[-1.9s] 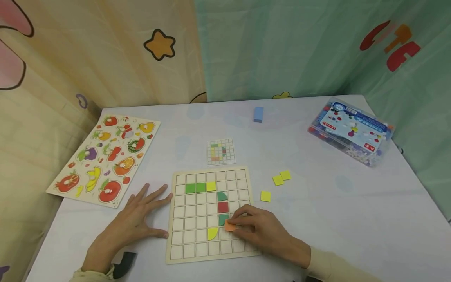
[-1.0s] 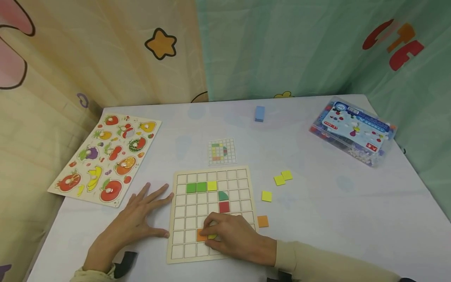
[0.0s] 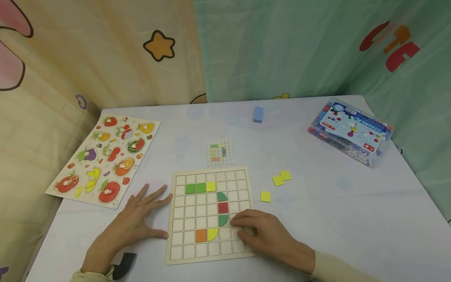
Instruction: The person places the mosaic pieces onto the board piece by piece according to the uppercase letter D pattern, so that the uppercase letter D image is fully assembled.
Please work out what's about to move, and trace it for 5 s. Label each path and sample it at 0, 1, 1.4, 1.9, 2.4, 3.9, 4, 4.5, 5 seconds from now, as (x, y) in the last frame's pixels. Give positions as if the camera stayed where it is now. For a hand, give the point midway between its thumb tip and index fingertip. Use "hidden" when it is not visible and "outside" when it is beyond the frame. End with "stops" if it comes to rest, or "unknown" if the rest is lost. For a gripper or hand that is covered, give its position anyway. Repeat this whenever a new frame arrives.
orange square tile: (262, 222) (263, 223) (259, 221) (220, 233) (192, 240) (189, 237) stops
yellow square tile: (266, 196) (266, 196) (266, 196) (266, 196) (266, 196) hidden hidden (265, 197) (252, 200)
right hand: (233, 230) (264, 227) (259, 226) (220, 238) (190, 246) (250, 208) (257, 205) (267, 201) (252, 205)

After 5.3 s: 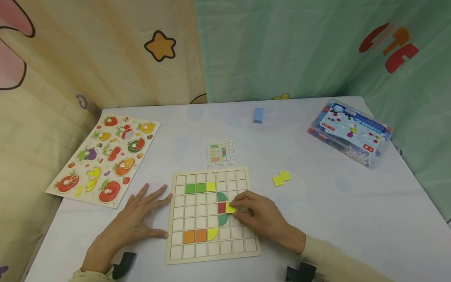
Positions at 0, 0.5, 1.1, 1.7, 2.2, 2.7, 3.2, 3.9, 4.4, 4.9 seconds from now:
yellow square tile: (230, 208) (201, 220) (188, 224) stops
yellow square tile: (278, 181) (278, 181) (278, 181) (278, 181) (278, 181) (277, 182) (279, 183) (240, 196) (204, 208) (189, 211)
right hand: (231, 212) (200, 223) (188, 226) (206, 219) (247, 199) (273, 183) (281, 186) (240, 199) (204, 211) (187, 216)

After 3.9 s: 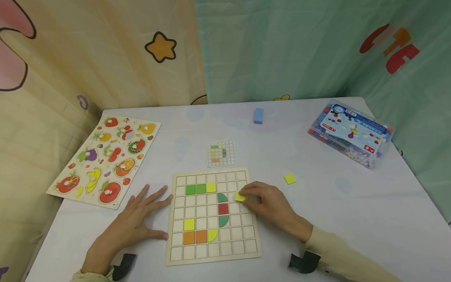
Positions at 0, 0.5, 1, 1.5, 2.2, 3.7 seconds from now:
yellow square tile: (240, 197) (204, 209) (189, 212) stops
yellow square tile: (290, 179) (290, 179) (290, 179) (290, 179) (290, 179) (269, 184)
right hand: (240, 200) (204, 212) (187, 217) (204, 206) (262, 187) (270, 188)

